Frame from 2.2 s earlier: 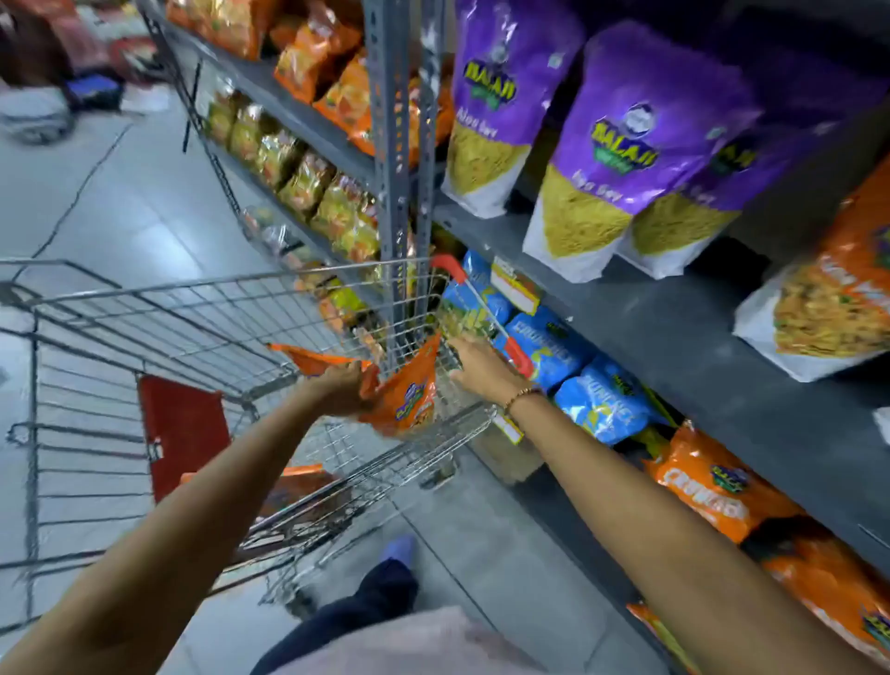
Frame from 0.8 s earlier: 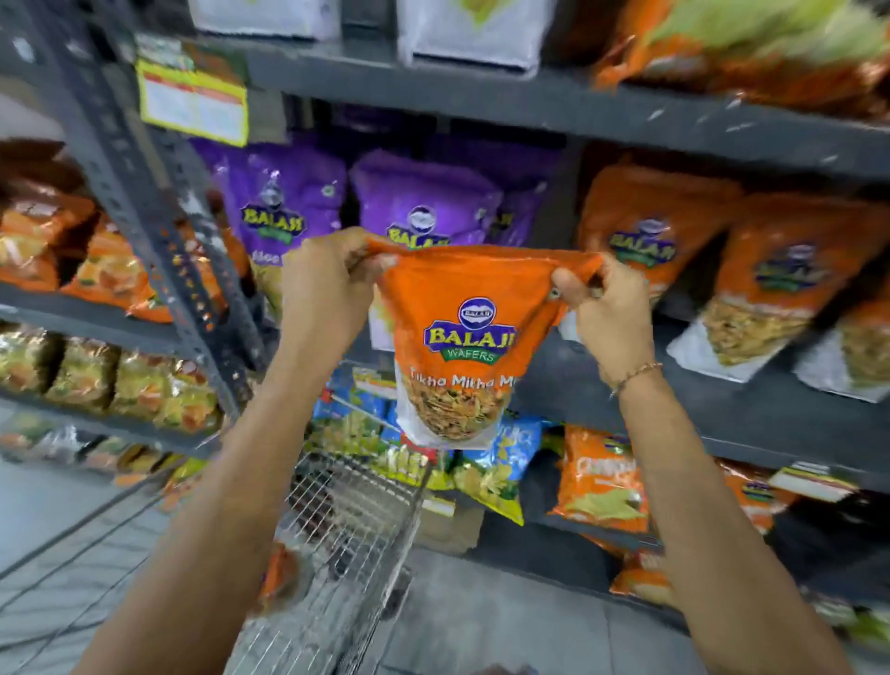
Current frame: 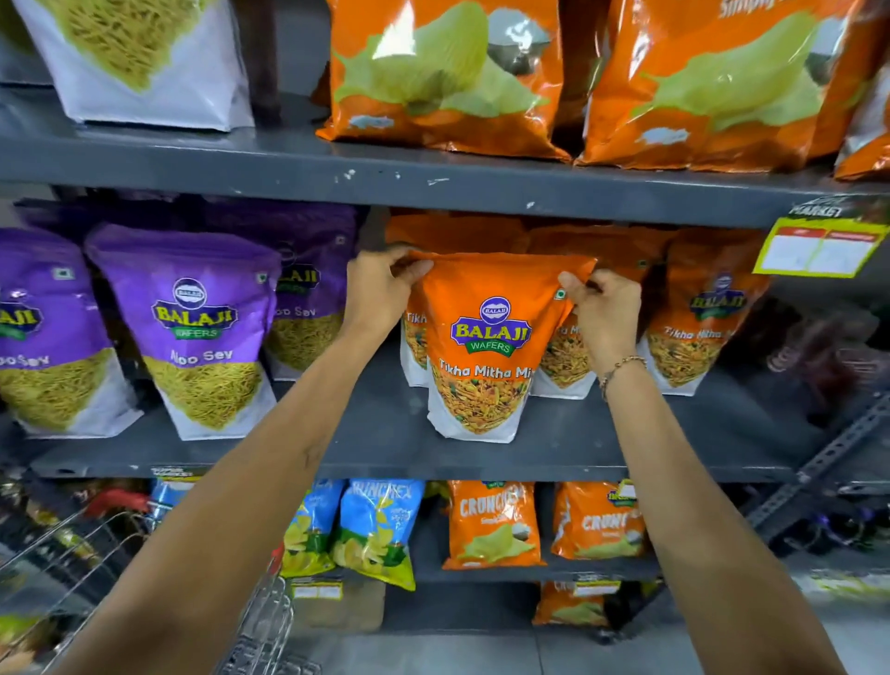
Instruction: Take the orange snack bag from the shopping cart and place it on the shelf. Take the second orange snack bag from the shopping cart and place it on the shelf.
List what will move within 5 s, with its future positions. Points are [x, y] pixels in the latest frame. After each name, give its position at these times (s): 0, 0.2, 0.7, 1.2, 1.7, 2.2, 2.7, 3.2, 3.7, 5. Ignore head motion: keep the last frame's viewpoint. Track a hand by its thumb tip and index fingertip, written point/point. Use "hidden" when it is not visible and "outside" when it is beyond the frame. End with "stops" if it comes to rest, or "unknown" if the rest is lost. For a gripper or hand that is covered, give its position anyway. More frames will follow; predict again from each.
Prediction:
orange Balaji Tikha Mitha Mix bag: [487, 341] [483, 343] [476, 371] stops
orange Balaji Tikha Mitha Mix bag: outside outside outside outside outside [61, 634] [303, 448] [609, 425] [656, 354] hidden
left hand: [426, 262]/[424, 251] [427, 265]/[425, 255] [325, 346]/[330, 358] outside outside outside [218, 364]/[200, 354] [563, 349]/[552, 328] [643, 281]/[627, 269] outside
right hand: [560, 271]/[563, 292] [558, 272]/[557, 287] [413, 383]/[416, 376] [93, 641]/[110, 624] outside [120, 527]/[111, 536] [406, 377]/[407, 372] [724, 338]/[718, 336] [742, 281]/[735, 280] outside

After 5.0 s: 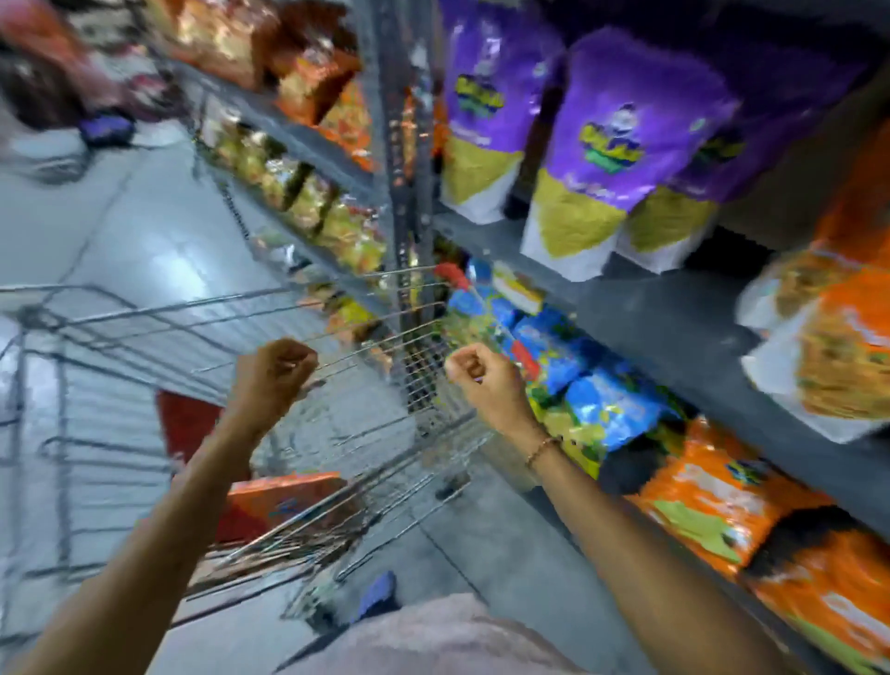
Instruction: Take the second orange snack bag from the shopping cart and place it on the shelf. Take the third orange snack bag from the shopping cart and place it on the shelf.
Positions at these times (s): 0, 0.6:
orange Balaji Tikha Mitha Mix bag: [285, 501] [309, 496]
left hand: [320, 359]/[319, 356] [240, 488]/[240, 486]
right hand: [449, 364]/[451, 365] [331, 473]/[334, 471]

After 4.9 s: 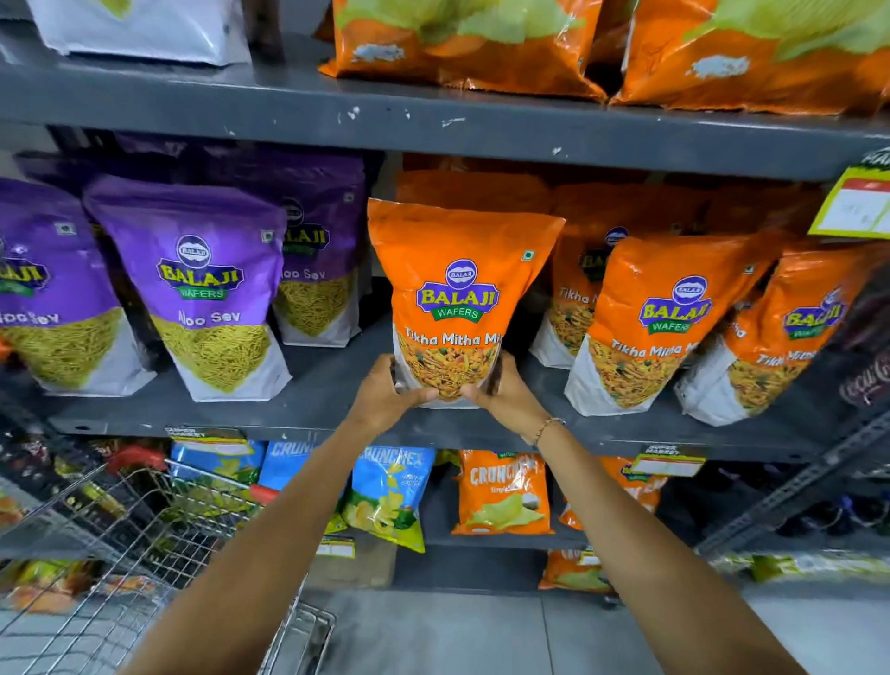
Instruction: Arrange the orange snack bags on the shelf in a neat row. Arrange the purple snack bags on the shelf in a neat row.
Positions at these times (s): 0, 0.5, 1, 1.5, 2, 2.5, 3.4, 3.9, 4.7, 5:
orange Balaji Tikha Mitha Mix bag: [663, 320] [663, 320] [614, 313] [592, 324] stops
purple Balaji Aloo Sev bag: [202, 288] [202, 288] [202, 288] [202, 288] [202, 288] [202, 288] [202, 288] [197, 281] [225, 276] [147, 272]
purple Balaji Aloo Sev bag: [49, 290] [49, 290] [49, 290] [49, 290] [49, 290] [49, 290] [49, 290] [49, 290] [49, 290] [30, 285]
left hand: [439, 391]/[404, 362] [621, 402]/[574, 362] [579, 387]/[539, 358] [638, 406]/[625, 406] [751, 396]/[691, 363] [728, 391]/[694, 362] [391, 392]/[393, 403] [213, 387]/[170, 349] [268, 384]/[238, 344] [118, 370]/[20, 363]
right hand: [453, 387]/[482, 348] [651, 406]/[676, 374] [605, 397]/[627, 363] [707, 426]/[740, 445] [768, 397]/[778, 362] [753, 397]/[770, 368] [454, 414]/[454, 417] [242, 380]/[278, 343] [303, 383]/[335, 349] [159, 398]/[168, 391]

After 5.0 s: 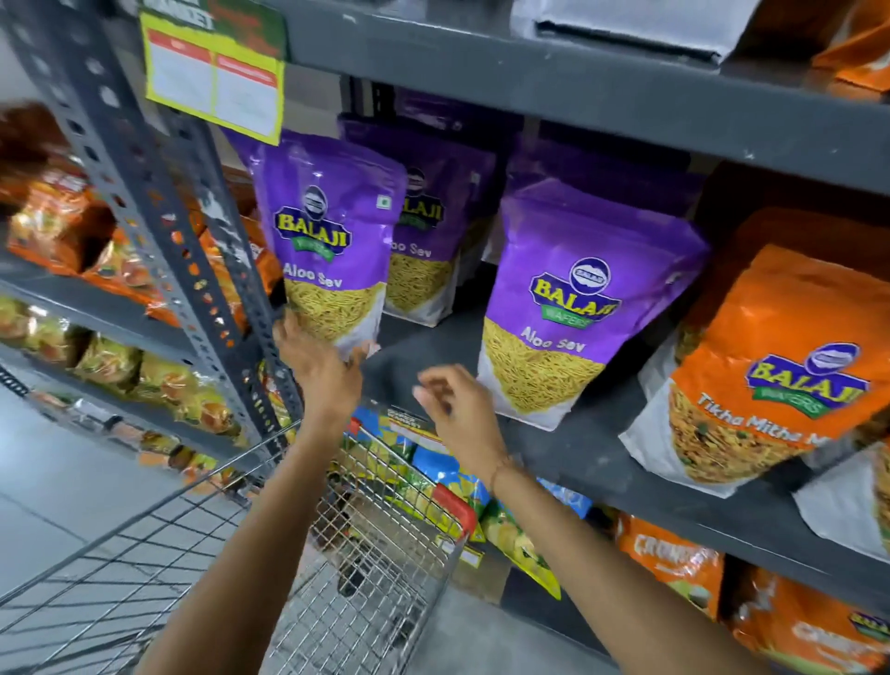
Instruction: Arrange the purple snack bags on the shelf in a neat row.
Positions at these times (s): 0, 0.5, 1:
purple Balaji Aloo Sev bag: [320, 244] [353, 248] [409, 255]
left hand: [370, 344]/[298, 316] [378, 344]/[317, 322] [430, 358]/[359, 320]
right hand: [416, 391]/[420, 383] [385, 348]/[396, 333] [428, 354]/[441, 358]

